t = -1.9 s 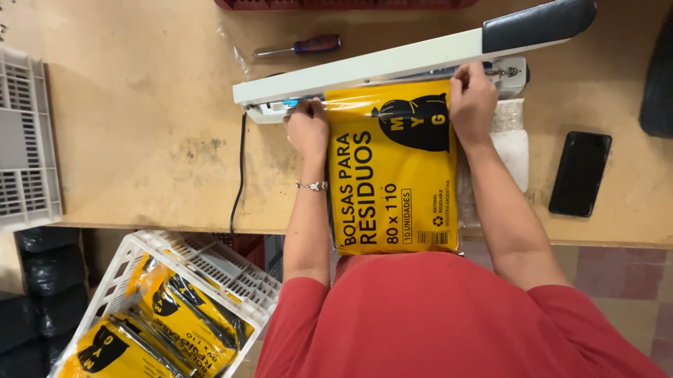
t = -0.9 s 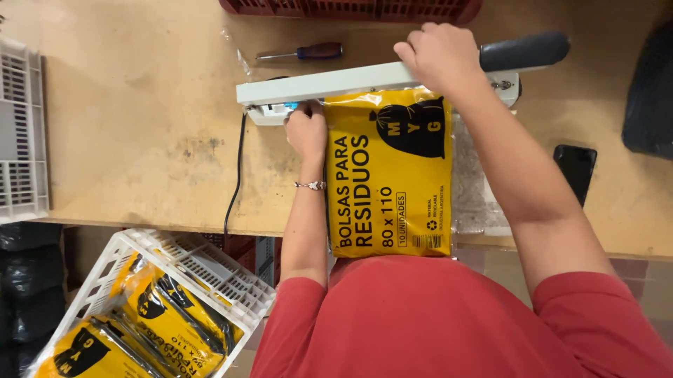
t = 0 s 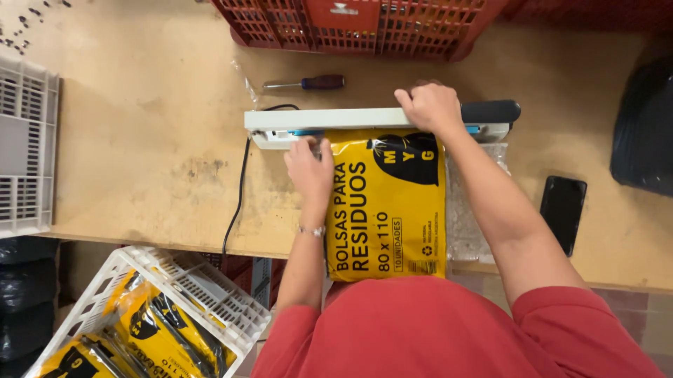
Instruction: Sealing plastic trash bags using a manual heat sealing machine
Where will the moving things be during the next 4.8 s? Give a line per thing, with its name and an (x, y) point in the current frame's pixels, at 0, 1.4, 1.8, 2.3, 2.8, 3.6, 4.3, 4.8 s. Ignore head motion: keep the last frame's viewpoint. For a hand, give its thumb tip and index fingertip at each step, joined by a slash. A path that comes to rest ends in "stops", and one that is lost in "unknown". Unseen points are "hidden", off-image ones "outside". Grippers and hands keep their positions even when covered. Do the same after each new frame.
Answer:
white heat sealer lever with black grip: (384, 117) (384, 118) (379, 118) (378, 115) (415, 94) stops
yellow pack of trash bags: (386, 205) (388, 199) (386, 199) (387, 197) (380, 205) (403, 200) outside hidden
left hand: (328, 144)/(318, 147) (349, 171)/(330, 176) (351, 173)/(331, 179) (350, 174)/(332, 178) (332, 211)/(325, 213) (314, 152)/(316, 153) (244, 227)/(249, 228) (195, 328)/(192, 332)
right hand: (395, 95)/(415, 106) (383, 107)/(404, 104) (384, 109)/(406, 113) (385, 104)/(406, 104) (433, 154)/(443, 131) (447, 203)/(453, 190) outside unknown

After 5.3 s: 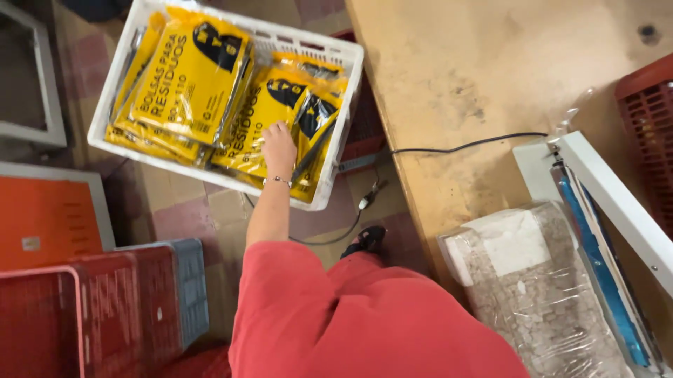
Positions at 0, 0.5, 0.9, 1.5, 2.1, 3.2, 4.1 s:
yellow pack of trash bags: (268, 128) (405, 106) (523, 274) (510, 289) (519, 305) (513, 296) (500, 289)
left hand: (280, 137)/(276, 127) (388, 162)/(377, 156) (524, 294)/(546, 275) (548, 236)/(547, 230) (511, 356)/(553, 339) (556, 220)/(554, 220) (550, 204)/(553, 201)
right hand: (590, 279)/(588, 266) (502, 242)/(492, 187) (559, 318)/(536, 286) (590, 332)/(593, 335) (646, 344)/(652, 349) (618, 345)/(625, 349) (663, 315)/(664, 314)

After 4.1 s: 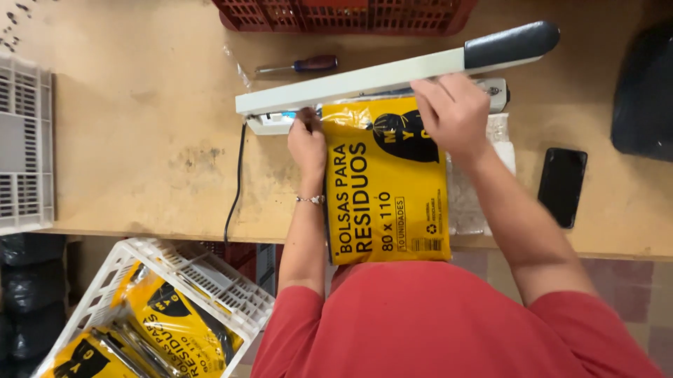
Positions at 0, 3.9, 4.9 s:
yellow pack of trash bags: (387, 178) (385, 175) (366, 95)
left hand: (315, 116)/(314, 111) (209, 333)/(223, 295) (248, 213)/(246, 210)
right hand: (418, 87)/(416, 86) (435, 149)/(440, 140) (422, 122)/(432, 97)

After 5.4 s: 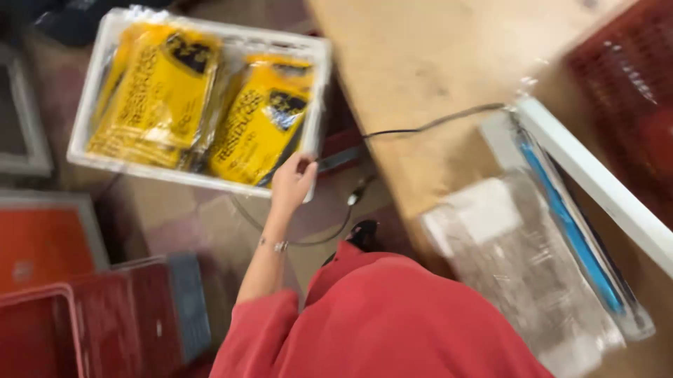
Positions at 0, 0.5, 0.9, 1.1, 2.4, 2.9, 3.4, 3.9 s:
yellow pack of trash bags: (632, 151) outside outside stops
yellow pack of trash bags: (258, 128) (272, 128) (273, 135) (234, 96) (511, 280) (514, 275) (531, 277) (534, 284)
left hand: (317, 165)/(313, 161) (262, 117)/(248, 109) (257, 107)/(245, 104) (255, 100)/(245, 100) (541, 197)/(530, 199) (549, 184)/(541, 179) (538, 322)/(570, 298) (555, 234)/(561, 212)

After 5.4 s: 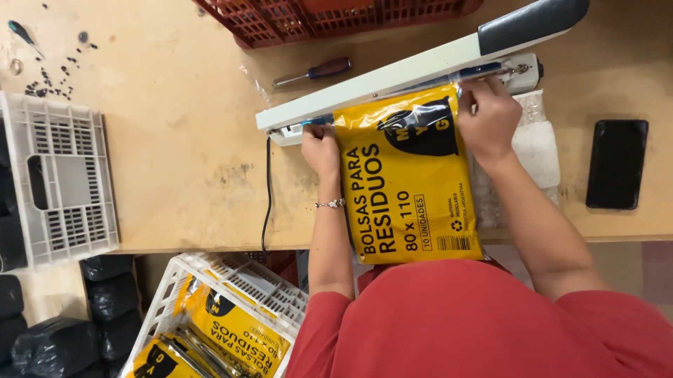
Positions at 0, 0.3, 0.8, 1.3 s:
white heat sealer lever with black grip: (423, 66) (417, 66) (397, 80) (395, 83)
yellow pack of trash bags: (406, 176) (408, 177) (406, 165) (397, 162)
left hand: (328, 126)/(323, 135) (328, 125)/(322, 134) (323, 118)/(320, 123) (343, 132)/(324, 132)
right hand: (465, 89)/(458, 89) (377, 45)/(392, 47) (370, 64)/(398, 72) (369, 65)/(397, 78)

